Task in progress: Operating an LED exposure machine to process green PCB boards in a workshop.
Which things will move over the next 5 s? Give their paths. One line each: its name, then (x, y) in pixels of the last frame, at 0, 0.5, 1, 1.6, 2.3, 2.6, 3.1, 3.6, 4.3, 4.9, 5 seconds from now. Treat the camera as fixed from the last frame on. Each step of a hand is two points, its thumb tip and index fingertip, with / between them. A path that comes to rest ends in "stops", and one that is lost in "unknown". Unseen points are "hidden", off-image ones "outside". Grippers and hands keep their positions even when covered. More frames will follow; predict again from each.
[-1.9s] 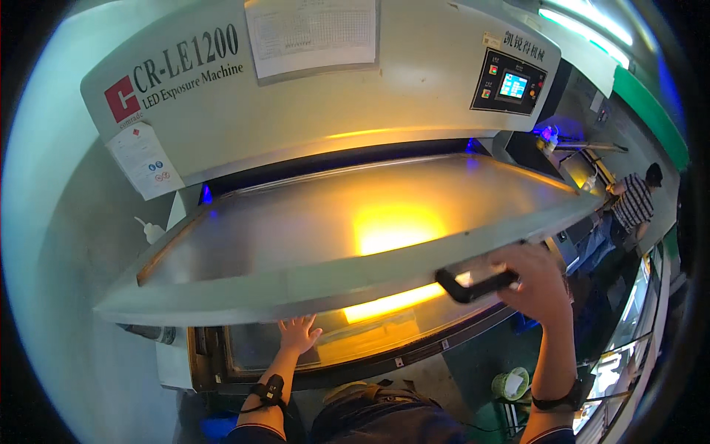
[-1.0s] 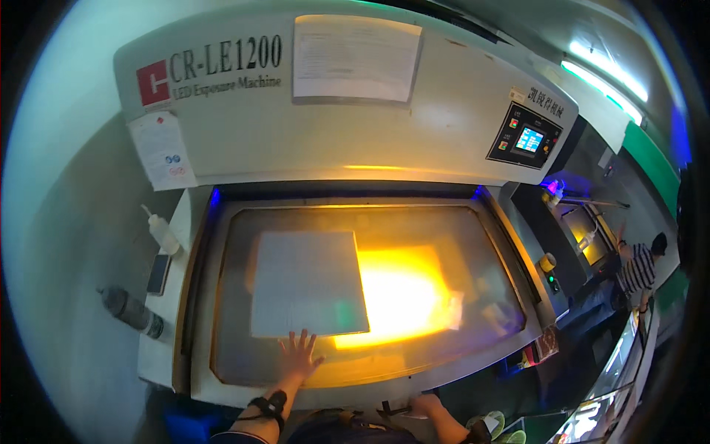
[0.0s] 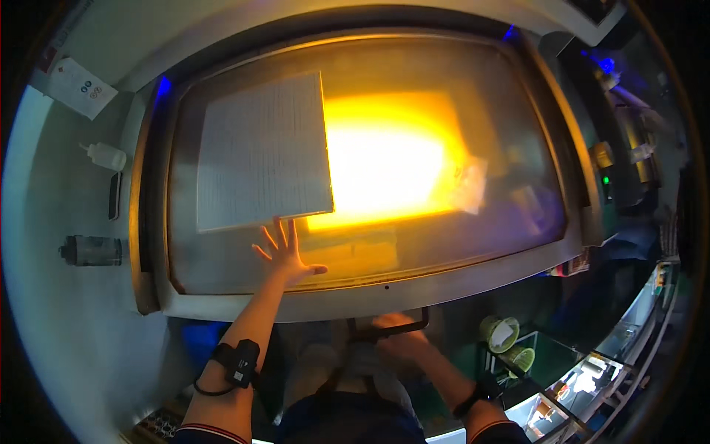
yellow squeegee with dark green edge: hidden hidden hidden (507, 362) (291, 278) (265, 203) (246, 88) (264, 239) (310, 140) (303, 87) (310, 121)
right hand: (383, 336)/(379, 327) (376, 300)/(374, 292) (396, 318)/(391, 306) (470, 406)/(480, 397) (328, 289)/(314, 272) (315, 214)/(294, 191) (289, 87)/(272, 72) (319, 242)/(297, 213) (370, 141)/(346, 126) (354, 91)/(333, 78) (364, 121)/(343, 110)

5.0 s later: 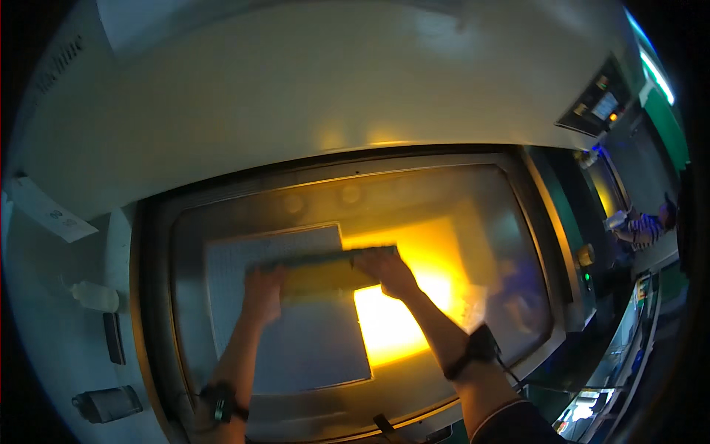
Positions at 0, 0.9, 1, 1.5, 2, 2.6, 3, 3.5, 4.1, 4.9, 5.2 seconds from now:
yellow squeegee with dark green edge: (323, 275) (398, 389) (395, 389) (375, 427) (279, 260) (306, 313) (338, 382) (380, 391) (361, 387) hidden hidden
left hand: (274, 296)/(281, 270) (367, 435)/(362, 417) (365, 435)/(359, 417) outside/(333, 428) (231, 280)/(241, 255) (269, 336)/(263, 313) (292, 403)/(298, 385) (335, 410)/(332, 389) (363, 383)/(357, 373) outside unknown
right hand: (378, 272)/(357, 261) (575, 285)/(583, 278) (576, 287)/(582, 279) (425, 426)/(413, 412) (329, 261)/(313, 243) (360, 311)/(342, 300) (386, 381)/(363, 372) (442, 410)/(439, 410) outside (455, 432)/(452, 429) (452, 434)/(450, 435)

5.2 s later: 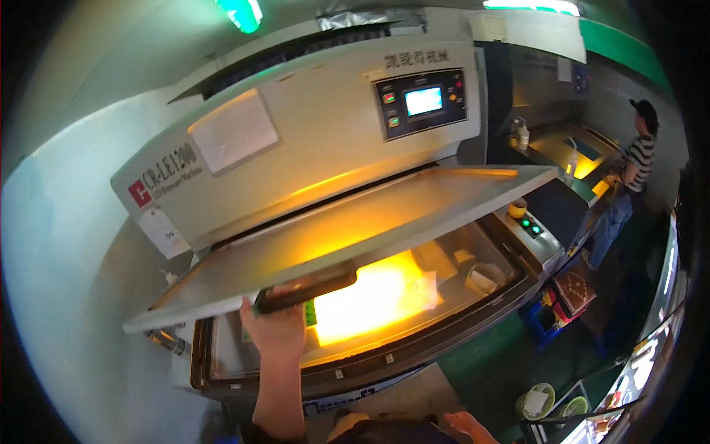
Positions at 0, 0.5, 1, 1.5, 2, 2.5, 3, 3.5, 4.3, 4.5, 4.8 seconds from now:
framed transparent exposure tray lid with black handle: (344, 239) hidden hidden hidden hidden hidden hidden hidden hidden (217, 231) (224, 248)
green PCB panel: (308, 313) (308, 313) (241, 307) (315, 376) outside outside hidden hidden hidden hidden hidden
dark brown PCB panel: hidden hidden hidden hidden hidden hidden hidden (335, 337) (279, 297) (287, 290) (287, 290)
left hand: (241, 298)/(266, 290) (268, 327)/(254, 317) (268, 353)/(255, 334) (250, 346)/(250, 334) (334, 421)/(352, 422) outside outside (286, 363)/(292, 353) (298, 354)/(298, 341) (313, 351)/(308, 332) (316, 346)/(308, 328)
right hand: (445, 418)/(449, 424) (328, 324)/(337, 318) (320, 317)/(332, 325) (345, 424)/(348, 430) outside outside outside outside (318, 210)/(302, 183) (309, 205)/(306, 182) (321, 273)/(319, 253)

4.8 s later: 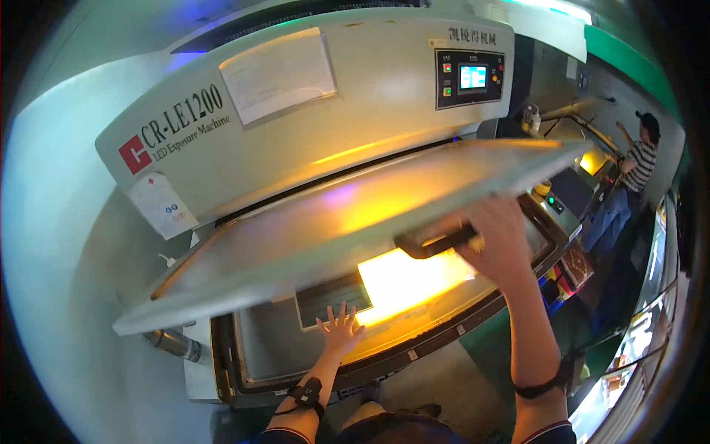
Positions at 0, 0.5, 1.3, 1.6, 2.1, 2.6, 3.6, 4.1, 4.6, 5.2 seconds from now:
framed transparent exposure tray lid with black handle: (355, 211) (371, 267) (385, 267) stops
yellow squeegee with dark green edge: hidden hidden hidden hidden hidden hidden (502, 321) (368, 352) (326, 244) (314, 221)
left hand: (367, 330)/(354, 310) (422, 396)/(434, 381) (351, 339)/(338, 317) (379, 342)/(343, 311) unknown
right hand: (460, 240)/(469, 217) (454, 365)/(462, 358) (446, 374)/(452, 365) (455, 384)/(455, 378) (419, 360)/(421, 355) (419, 356)/(421, 352) (541, 346)/(536, 337) (410, 343)/(395, 332) (365, 234)/(347, 231) (349, 217)/(331, 210)

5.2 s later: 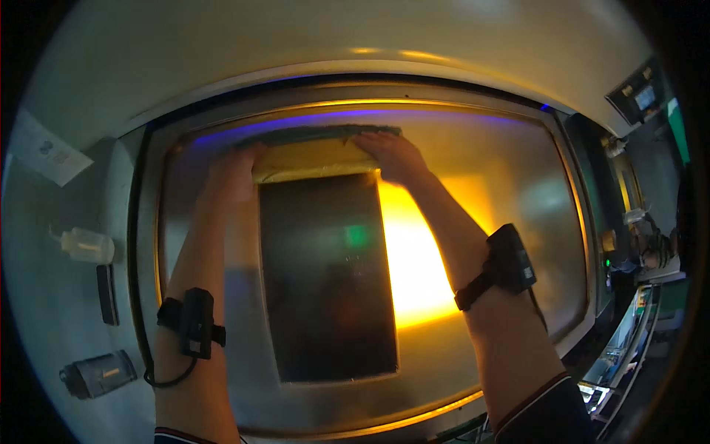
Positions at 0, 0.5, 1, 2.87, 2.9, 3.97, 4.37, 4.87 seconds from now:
yellow squeegee with dark green edge: (316, 154) (368, 402) (353, 353) (455, 395) (465, 395) (448, 382) (340, 372) (366, 192)
left hand: (248, 172)/(260, 148) (301, 423)/(313, 400) (284, 373)/(296, 342) (356, 418)/(366, 397) (366, 419)/(378, 399) (390, 425)/(405, 392) (265, 385)/(278, 359) (308, 252)/(309, 215)
right hand: (381, 161)/(354, 139) (424, 403)/(409, 386) (419, 349)/(403, 336) (507, 399)/(498, 389) (519, 393)/(514, 383) (582, 256)/(583, 253) (482, 383)/(484, 373) (458, 416)/(458, 415)

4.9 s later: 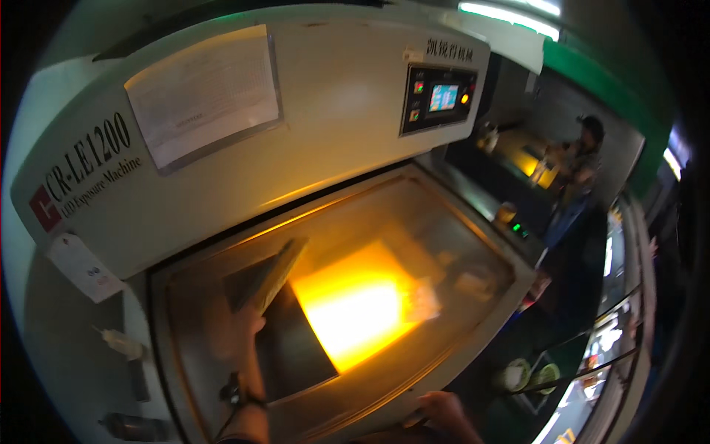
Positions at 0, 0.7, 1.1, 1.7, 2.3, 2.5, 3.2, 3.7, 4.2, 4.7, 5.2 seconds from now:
framed transparent exposure tray lid with black handle: hidden hidden hidden (305, 290) (301, 300) (314, 326) (291, 344) (322, 296) (323, 287) (312, 271) (312, 271)
white PCB panel: hidden hidden hidden hidden (233, 359) (233, 359) (233, 359) (282, 365) (314, 367) (294, 380) (305, 394)
yellow squeegee with dark green edge: (275, 280) (347, 379) (390, 381) (396, 370) (406, 377) (406, 377) hidden hidden hidden hidden hidden
left hand: (258, 323)/(253, 304) (317, 414)/(314, 391) (383, 422)/(361, 401) outside outside outside (193, 442)/(185, 412) (133, 425)/(142, 385) (129, 393)/(131, 359) (258, 389)/(243, 370) outside/(273, 416)
right hand: (421, 403)/(424, 403) (389, 371)/(371, 361) (427, 359)/(412, 355) (428, 358)/(418, 351) (370, 385)/(373, 373) (389, 409)/(397, 393) (333, 420)/(331, 404) (358, 346)/(371, 329) (361, 357)/(388, 338) (367, 367)/(379, 370) (352, 406)/(359, 409)

